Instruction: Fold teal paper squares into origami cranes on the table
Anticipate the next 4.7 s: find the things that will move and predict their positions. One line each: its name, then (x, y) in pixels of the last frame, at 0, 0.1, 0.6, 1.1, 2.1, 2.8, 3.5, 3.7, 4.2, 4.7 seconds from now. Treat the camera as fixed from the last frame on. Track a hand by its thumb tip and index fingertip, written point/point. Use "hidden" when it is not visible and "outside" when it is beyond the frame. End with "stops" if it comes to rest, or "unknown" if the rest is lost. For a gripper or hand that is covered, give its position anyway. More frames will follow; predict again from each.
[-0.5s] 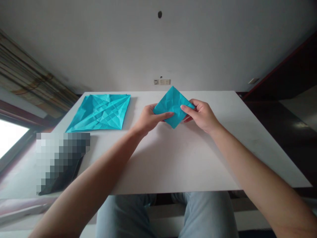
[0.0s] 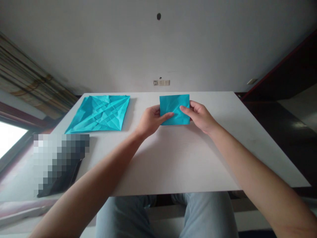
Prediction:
small folded teal paper: (175, 110) (178, 110) (180, 118) (171, 123) (173, 123) (173, 124) (175, 128) stops
left hand: (177, 113)/(171, 113) (178, 117)/(173, 116) (173, 110)/(163, 101) (166, 121)/(164, 106) (171, 128)/(175, 124) (170, 129)/(177, 122) (175, 141)/(170, 128) (176, 134)/(169, 130) (174, 137)/(170, 130) (174, 142)/(170, 130)
right hand: (178, 106)/(180, 109) (180, 104)/(181, 107) (179, 111)/(181, 113) (180, 117)/(181, 114) (180, 115)/(180, 113) (183, 124)/(180, 122) (177, 124)/(180, 123) (176, 124)/(179, 122) (176, 125)/(178, 119) (177, 123)/(179, 113)

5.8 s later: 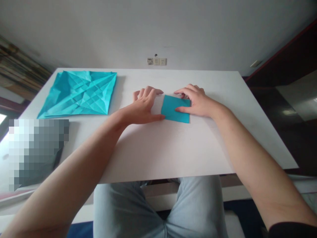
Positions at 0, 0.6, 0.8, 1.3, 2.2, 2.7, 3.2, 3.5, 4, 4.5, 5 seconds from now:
small folded teal paper: (176, 109) (176, 109) (177, 109) (176, 107) (167, 115) (167, 118) stops
left hand: (163, 117)/(163, 95) (165, 108)/(163, 106) (170, 114)/(170, 108) (173, 119)/(172, 113) (163, 128)/(163, 115) (163, 141)/(170, 126) (168, 149)/(172, 127) (168, 150)/(173, 127) (169, 149)/(172, 126) (168, 149)/(173, 130) (169, 149)/(173, 130)
right hand: (176, 111)/(173, 96) (170, 115)/(171, 95) (174, 107)/(176, 97) (182, 104)/(180, 99) (170, 115)/(167, 105) (171, 116)/(169, 107) (171, 109)/(171, 102) (173, 103)/(172, 100) (169, 115)/(168, 98) (170, 122)/(167, 101) (172, 104)/(175, 96)

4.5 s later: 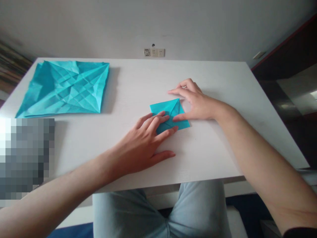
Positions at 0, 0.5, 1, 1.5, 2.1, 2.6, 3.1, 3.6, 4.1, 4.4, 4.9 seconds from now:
left hand: (172, 150)/(176, 129) (173, 150)/(176, 130) (172, 141)/(173, 123) (163, 122)/(163, 113) (167, 132)/(168, 126) (163, 120)/(158, 122) (161, 119)/(162, 113) (164, 119)/(166, 117) (158, 121)/(162, 119) (159, 122)/(162, 115) (168, 125)/(162, 126)
right hand: (172, 120)/(169, 96) (175, 100)/(177, 90) (169, 117)/(167, 103) (170, 118)/(168, 108) (172, 129)/(174, 118) (172, 122)/(177, 120) (171, 124)/(169, 107) (172, 121)/(168, 103) (169, 126)/(163, 103) (173, 124)/(166, 101) (171, 112)/(161, 98)

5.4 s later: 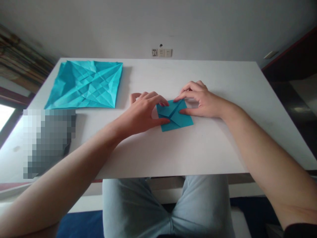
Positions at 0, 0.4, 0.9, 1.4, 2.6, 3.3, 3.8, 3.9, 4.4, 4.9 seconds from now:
small folded teal paper: (174, 115) (173, 115) (174, 115) (174, 112) (179, 104) (174, 107) (176, 103) (176, 104) (173, 104) (171, 104)
left hand: (166, 119)/(167, 108) (162, 108)/(167, 101) (167, 116)/(165, 106) (164, 109)/(167, 101) (162, 97)/(162, 97) (165, 125)/(164, 110) (164, 111)/(165, 109) (163, 108)/(165, 107) (155, 100)/(161, 99) (155, 101)/(163, 99)
right hand: (179, 112)/(174, 104) (176, 115)/(174, 105) (182, 116)/(186, 109) (183, 112)/(181, 97) unknown

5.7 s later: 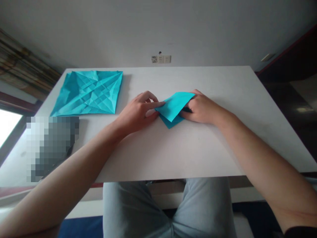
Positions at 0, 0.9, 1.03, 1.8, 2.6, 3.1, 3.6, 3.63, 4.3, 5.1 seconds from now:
small folded teal paper: (172, 110) (174, 114) (172, 114) (164, 112) (160, 112) (164, 107) (166, 106) (165, 106) (170, 105) (171, 107)
left hand: (157, 112)/(166, 105) (159, 116)/(163, 107) (157, 114)/(162, 107) (157, 110)/(154, 109) (159, 107)/(151, 105) (168, 123)/(167, 118) (174, 126)/(173, 115) (174, 124)/(172, 115) (168, 112)/(166, 113) (162, 110)/(169, 110)
right hand: (176, 112)/(180, 114) (175, 106)/(180, 107) (174, 107)/(183, 109) (181, 122)/(168, 109) (171, 119)/(163, 86) (171, 118)/(164, 91) (176, 117)/(166, 103) (177, 116)/(168, 104) (179, 107)/(181, 106) (180, 102)/(179, 99)

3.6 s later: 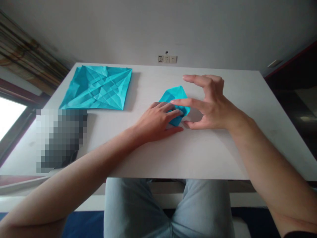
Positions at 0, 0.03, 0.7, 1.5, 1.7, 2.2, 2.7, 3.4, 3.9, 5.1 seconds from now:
small folded teal paper: (174, 106) (173, 106) (178, 104) (178, 107) (178, 106) (176, 101) (176, 101) (177, 100) (187, 107) (185, 117)
left hand: (181, 126)/(179, 115) (180, 125)/(179, 115) (176, 112)/(173, 112) (170, 109)/(176, 110) (175, 120)/(180, 115) (184, 136)/(182, 116) (190, 143)/(182, 114) (189, 143)/(182, 114) (190, 150)/(187, 121) (184, 146)/(187, 123)
right hand: (184, 117)/(175, 103) (184, 117)/(177, 103) (187, 107)/(188, 107) (187, 103)/(187, 100) (188, 101)/(187, 101) (191, 98)/(193, 82) (184, 109)/(192, 111) (196, 92)/(199, 102) (197, 84)/(197, 91) (191, 111)/(184, 103)

